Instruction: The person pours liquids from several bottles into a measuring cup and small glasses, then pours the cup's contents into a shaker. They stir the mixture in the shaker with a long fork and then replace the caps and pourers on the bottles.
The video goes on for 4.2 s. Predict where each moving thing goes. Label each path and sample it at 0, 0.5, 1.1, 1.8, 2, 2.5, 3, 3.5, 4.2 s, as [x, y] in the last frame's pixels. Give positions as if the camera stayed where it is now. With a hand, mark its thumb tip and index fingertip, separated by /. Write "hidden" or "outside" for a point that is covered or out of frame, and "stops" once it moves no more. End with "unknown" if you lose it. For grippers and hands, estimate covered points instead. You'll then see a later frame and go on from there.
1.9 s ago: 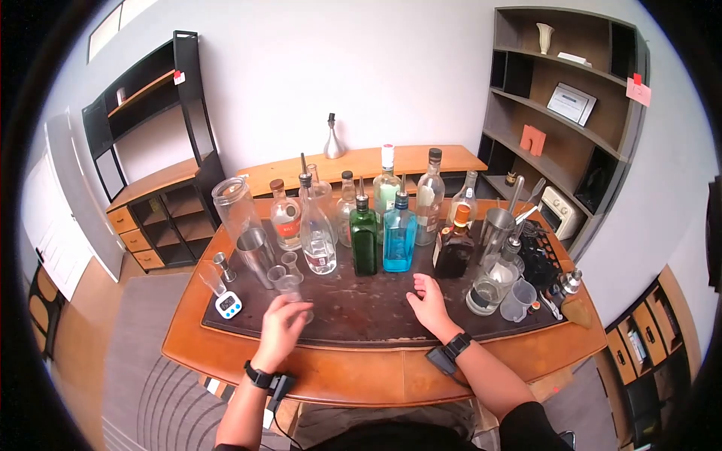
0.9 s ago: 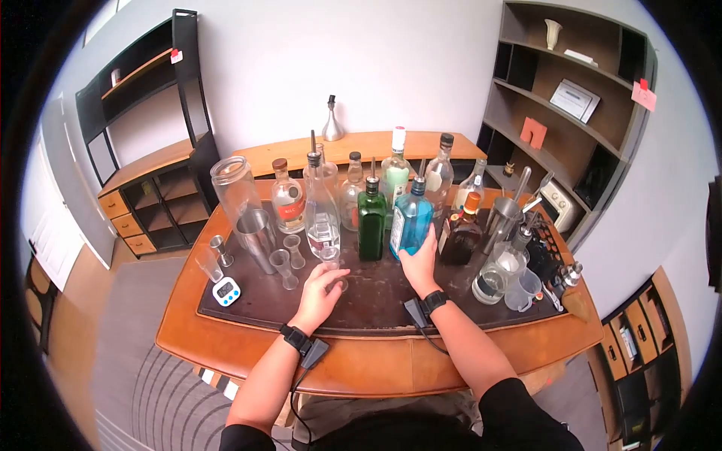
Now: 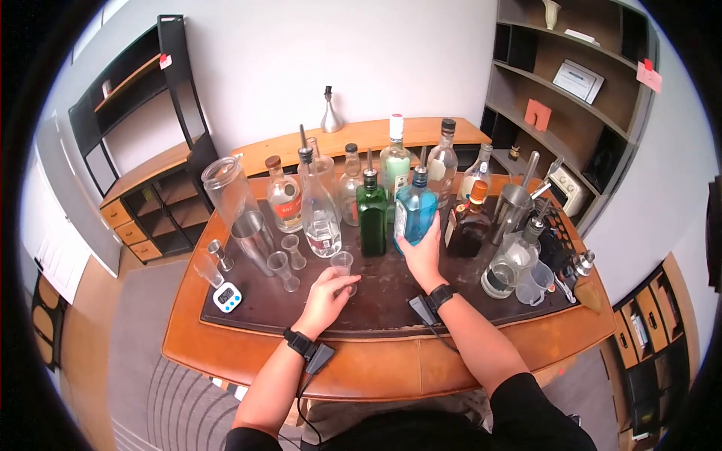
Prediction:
blue gin bottle with pourer: [414, 215] [405, 213] [412, 212] [417, 221] [421, 229] [418, 229] [427, 257] [446, 255] [447, 233]
clear plastic jigger: [344, 272] [328, 279] [344, 274] [352, 278] [350, 277] [353, 275] [344, 273] stops
left hand: [348, 289]/[357, 277] [335, 293]/[342, 282] [351, 292]/[361, 279] [356, 299]/[365, 281] [354, 298]/[363, 280] [352, 297]/[363, 280] [347, 294]/[357, 281] stops
right hand: [401, 237]/[440, 211] [405, 236]/[437, 212] [401, 236]/[442, 210] [403, 243]/[441, 211] [405, 254]/[439, 216] [409, 256]/[443, 213] [448, 280]/[447, 240] [462, 270]/[443, 239] [457, 243]/[428, 223]

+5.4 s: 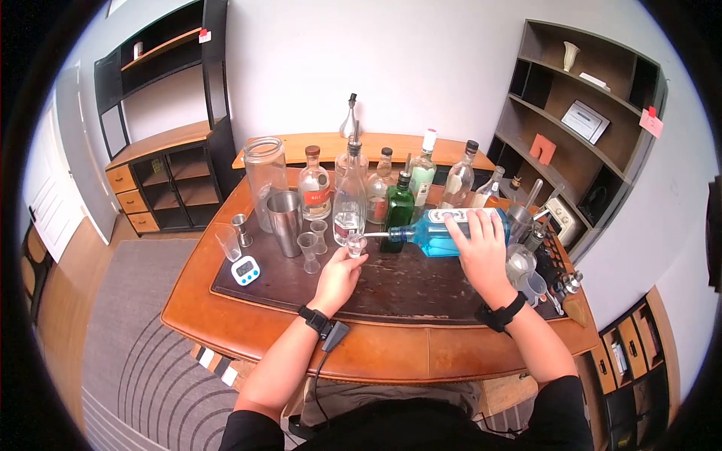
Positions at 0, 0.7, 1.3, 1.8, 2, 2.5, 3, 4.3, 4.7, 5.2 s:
blue gin bottle with pourer: [456, 231] [426, 238] [445, 244] [444, 242] [444, 242] [443, 243] [443, 243] [458, 213] [466, 202] [458, 213]
clear plastic jigger: [355, 250] [348, 247] [356, 251] [352, 244] [329, 219] [292, 193] [356, 228] [366, 252] [364, 252] [360, 249]
left hand: [358, 269]/[365, 256] [352, 264]/[359, 252] [358, 269]/[367, 255] [357, 264]/[364, 247] [338, 238]/[340, 217] [282, 187]/[296, 182] [356, 234]/[362, 223] [364, 268]/[372, 260] stops
right hand: [465, 239]/[450, 217] [437, 262]/[448, 225] [427, 258]/[461, 238] [428, 259]/[461, 236] [427, 260]/[462, 237] [427, 260]/[462, 237] [427, 258]/[463, 236] [460, 226]/[443, 208] [468, 216]/[449, 198] unknown

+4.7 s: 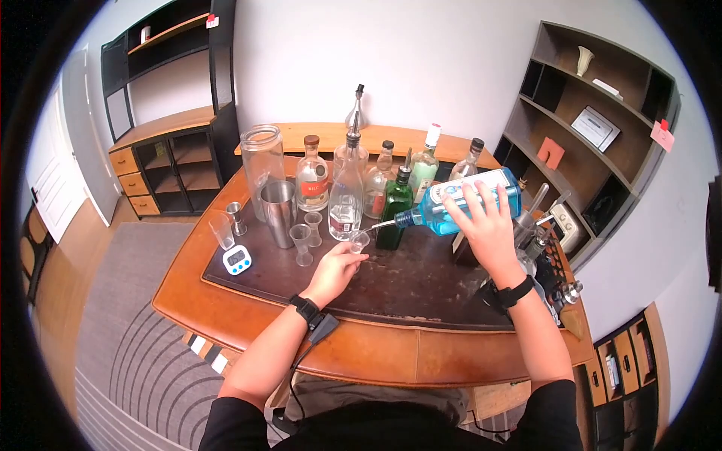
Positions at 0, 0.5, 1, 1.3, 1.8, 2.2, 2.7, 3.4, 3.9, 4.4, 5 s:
blue gin bottle with pourer: [467, 203] [458, 214] [449, 224] [440, 236] [439, 236] [437, 245] [436, 244] [436, 244] [431, 224] stops
clear plastic jigger: [358, 248] [353, 245] [349, 243] [347, 240] [345, 241] [345, 243] [321, 207] [271, 177] [344, 247] stops
left hand: [357, 265]/[365, 256] [354, 263]/[362, 254] [352, 258]/[360, 249] [349, 257]/[357, 247] [348, 256]/[356, 246] [351, 258]/[360, 248] [335, 225]/[340, 213] [257, 168]/[277, 162] [361, 265]/[363, 252] [359, 269]/[360, 255] [358, 271]/[359, 256]

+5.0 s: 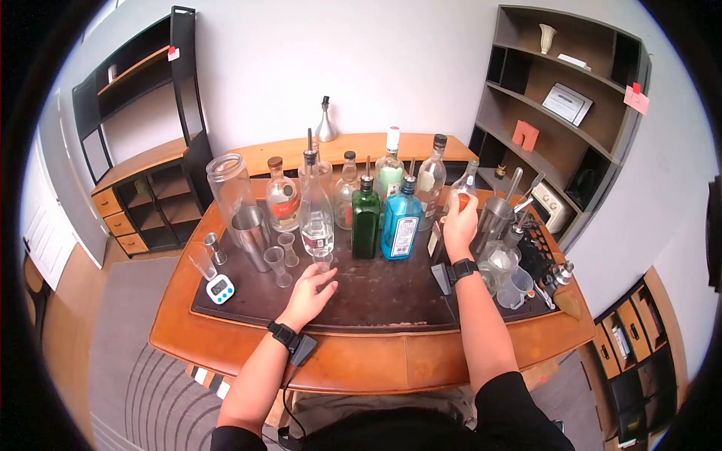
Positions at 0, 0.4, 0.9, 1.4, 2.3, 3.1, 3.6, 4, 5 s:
clear plastic jigger: [323, 267] [324, 266] [323, 266] [287, 291] [251, 286] stops
clear plastic jigger: [289, 249] [289, 249] [289, 249] [289, 249] [289, 249] [288, 249] [306, 265] [326, 268] [335, 274]
square brown liqueur bottle: [446, 239] [438, 250] [437, 251] [437, 251] [437, 251] [437, 251] [440, 244] [438, 239] [396, 255]
orange bottle cap: [463, 201] [459, 209] [456, 209] [452, 208] [534, 200] [525, 213] stops
left hand: [335, 285]/[334, 270] [335, 285]/[336, 270] [336, 285]/[335, 269] [299, 302]/[303, 292] [274, 303]/[271, 298] [318, 262]/[295, 247] [322, 278]/[314, 263] [329, 283]/[335, 269] [336, 292]/[347, 279]
right hand: [455, 195]/[465, 198] [451, 205]/[462, 208] [466, 210]/[482, 202] [461, 207]/[477, 202] [525, 198]/[541, 199] [463, 217]/[484, 206] [427, 251]/[466, 225] [423, 256]/[461, 226] [399, 274]/[386, 239]

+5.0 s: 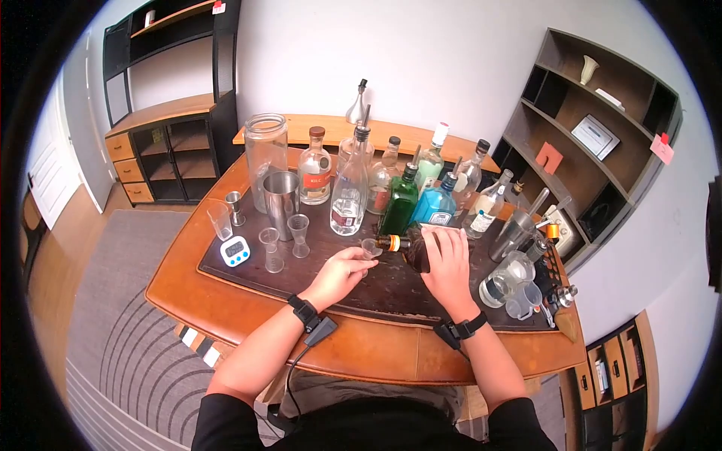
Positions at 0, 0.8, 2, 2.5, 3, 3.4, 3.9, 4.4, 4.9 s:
clear plastic jigger: [368, 255] [370, 256] [369, 257] [368, 257] [369, 257] [368, 255] [367, 254] [367, 253] [347, 214]
square brown liqueur bottle: [430, 247] [431, 245] [430, 241] [429, 241] [428, 241] [421, 247] [431, 247] [463, 251] [463, 252]
left hand: [362, 273]/[377, 262] [364, 274]/[377, 263] [366, 273]/[377, 263] [366, 273]/[377, 263] [363, 273]/[377, 262] [363, 272]/[377, 261] [363, 270]/[375, 259] [363, 268]/[373, 257] [349, 230]/[351, 214]
right hand: [428, 266]/[426, 229] [431, 262]/[423, 231] [430, 256]/[420, 225] [430, 258]/[420, 226] [429, 257]/[419, 224] [425, 263]/[424, 226] [424, 269]/[448, 229] [447, 259]/[485, 242] unknown

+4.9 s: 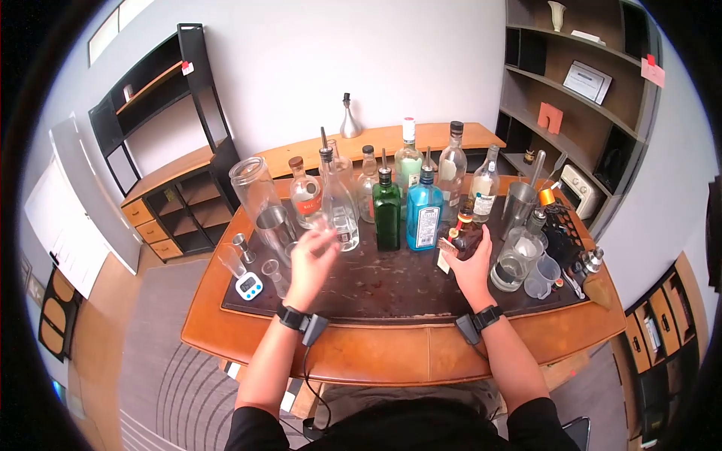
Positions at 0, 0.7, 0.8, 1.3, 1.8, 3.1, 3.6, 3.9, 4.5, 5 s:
clear plastic jigger: [324, 233] [275, 207] [284, 210] [320, 250] [313, 241] stops
brown cloth: [598, 292] [598, 292] [598, 292] [598, 292] [598, 292] [595, 285] [584, 294] [443, 300] [367, 283] [391, 295]
left hand: [335, 247]/[333, 231] [257, 203]/[271, 197] [267, 203]/[279, 197] [343, 255]/[329, 244] [335, 248]/[320, 239] [370, 285]/[375, 277] [360, 275]/[362, 266] [351, 265]/[350, 257] [338, 259]/[334, 250] [341, 261]/[338, 251]

